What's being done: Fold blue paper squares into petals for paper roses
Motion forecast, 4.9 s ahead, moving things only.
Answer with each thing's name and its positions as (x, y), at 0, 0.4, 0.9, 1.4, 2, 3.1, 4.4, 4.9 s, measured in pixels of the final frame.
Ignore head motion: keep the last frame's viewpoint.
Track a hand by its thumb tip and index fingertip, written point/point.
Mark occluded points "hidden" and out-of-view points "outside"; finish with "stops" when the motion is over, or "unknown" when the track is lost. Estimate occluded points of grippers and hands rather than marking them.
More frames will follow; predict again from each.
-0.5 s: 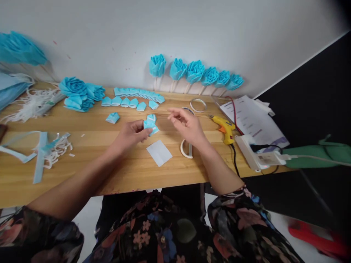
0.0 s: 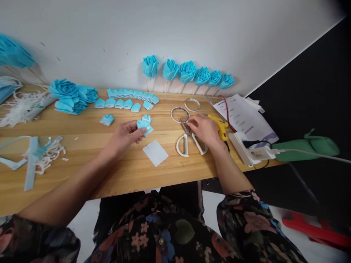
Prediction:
folded blue paper petal: (145, 128) (145, 127) (145, 128) (146, 127) (147, 127) (149, 129) (151, 130) (155, 128)
right hand: (189, 123)/(188, 122) (190, 122)/(187, 123) (195, 117)/(192, 118) (159, 132)/(155, 134) (156, 133)/(153, 138) (152, 135)/(150, 135) (155, 130)/(151, 122) (156, 129)/(153, 118)

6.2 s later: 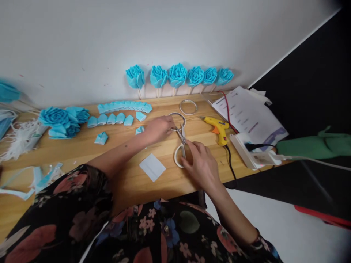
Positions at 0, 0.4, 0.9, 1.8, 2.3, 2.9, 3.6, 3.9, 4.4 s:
white-handled scissors: (183, 145) (193, 147) (200, 138) (182, 117) (167, 141) (162, 147) (165, 140) (163, 147) (175, 123)
thin white tape roll: (175, 121) (168, 118) (158, 121) (147, 119) (140, 122) (142, 122) (148, 125) (151, 122) (166, 122)
left hand: (170, 130)/(173, 132) (161, 125)/(163, 126) (148, 129)/(140, 133) (137, 125)/(140, 134) (126, 124)/(127, 137) (127, 128)/(140, 139) (138, 134)/(143, 141) (150, 129)/(149, 136) (150, 113)/(153, 115)
right hand: (185, 156)/(186, 141) (196, 156)/(199, 141) (198, 143)/(192, 129) (170, 122)/(175, 109) (166, 144)/(155, 145) (157, 153)/(149, 154) (162, 142)/(155, 147) (166, 157)/(155, 150) (172, 131)/(166, 125)

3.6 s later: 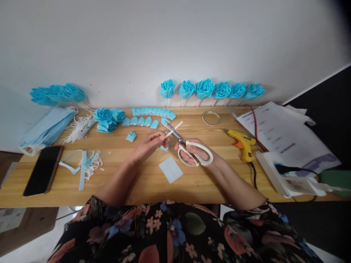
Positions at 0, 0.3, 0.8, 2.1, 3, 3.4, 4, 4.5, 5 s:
folded blue paper petal: (166, 146) (166, 146) (166, 146) (166, 146) (166, 146) (168, 142) (169, 140) (167, 143) (163, 139)
white-handled scissors: (186, 146) (184, 152) (197, 131) (208, 132) stops
thin white tape roll: (173, 130) (176, 128) (189, 130) stops
short white tape strip: hidden hidden (185, 118) (178, 136) (162, 132) (171, 128) (172, 120) (170, 122) (173, 135)
left hand: (166, 136)/(168, 144) (176, 134)/(173, 140) (178, 120)/(179, 122) (179, 138)/(176, 140) (158, 134)/(159, 136) (169, 143)/(167, 143) (168, 142)/(166, 144) (169, 147)/(165, 148) (164, 139)/(160, 143)
right hand: (187, 147)/(178, 150) (191, 160)/(178, 153) (198, 138)/(190, 132) (181, 136)/(181, 138) (171, 142)/(167, 133) (173, 140)/(172, 128) (170, 142)/(171, 122) (171, 143)/(170, 123) (174, 137)/(174, 134)

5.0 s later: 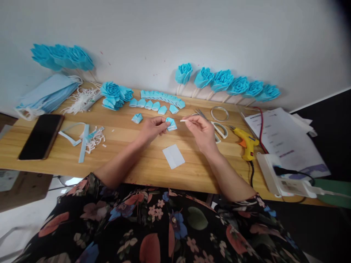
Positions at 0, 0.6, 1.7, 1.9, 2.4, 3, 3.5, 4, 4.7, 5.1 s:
folded blue paper petal: (171, 125) (174, 127) (175, 127) (174, 128) (175, 127) (176, 128) (175, 130) (177, 131) (180, 129) (177, 128)
short white tape strip: (183, 121) (176, 127) hidden hidden hidden hidden hidden hidden hidden hidden
left hand: (173, 124)/(167, 128) (176, 126)/(173, 130) (178, 127)/(175, 130) (178, 126)/(172, 131) (178, 127)/(173, 131) (177, 126)/(172, 130) (177, 124)/(172, 131) (178, 133)/(173, 133) (177, 131)/(172, 133) (178, 128)/(173, 129)
right hand: (185, 123)/(184, 120) (178, 127)/(177, 128) (178, 128)/(178, 129) (180, 126)/(177, 128) (177, 128)/(176, 119) (181, 125)/(176, 119) (175, 133)/(172, 121) (180, 126)/(176, 121) (185, 122)/(182, 116) (176, 132)/(175, 118)

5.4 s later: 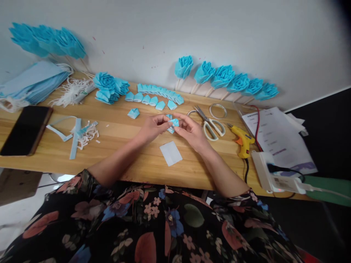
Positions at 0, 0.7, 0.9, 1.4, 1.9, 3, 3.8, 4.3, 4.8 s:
left hand: (174, 124)/(169, 126) (175, 124)/(171, 127) (175, 127)/(171, 128) (174, 128)/(170, 131) (174, 126)/(172, 129) (174, 128)/(171, 130) (173, 131)/(167, 132) stops

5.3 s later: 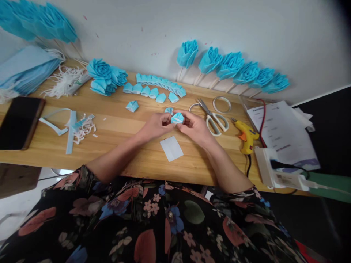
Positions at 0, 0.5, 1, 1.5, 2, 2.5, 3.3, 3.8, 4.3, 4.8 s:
folded blue paper petal: (177, 118) (177, 119) (177, 120) (176, 118) (176, 119) (174, 122) (187, 115) (185, 103) (186, 102) (181, 105)
folded blue paper petal: (161, 98) (161, 98) (161, 98) (161, 98) (161, 98) (161, 98) (161, 98) (161, 98) (174, 100) (170, 99)
left hand: (176, 126)/(169, 126) (173, 127)/(169, 128) (175, 126)/(169, 127) (175, 124)/(171, 124) (172, 125)/(170, 127) (176, 123)/(172, 124) (170, 115)/(170, 117) (167, 103)/(168, 107) (175, 101)/(175, 96) (164, 95)/(167, 92)
right hand: (175, 126)/(171, 114) (177, 127)/(172, 114) (176, 126)/(172, 114) (177, 126)/(173, 112) (177, 126)/(173, 111) (177, 125)/(173, 112) (190, 110)/(187, 102) (194, 100)/(190, 91) (185, 107)/(185, 90) (187, 99)/(188, 83)

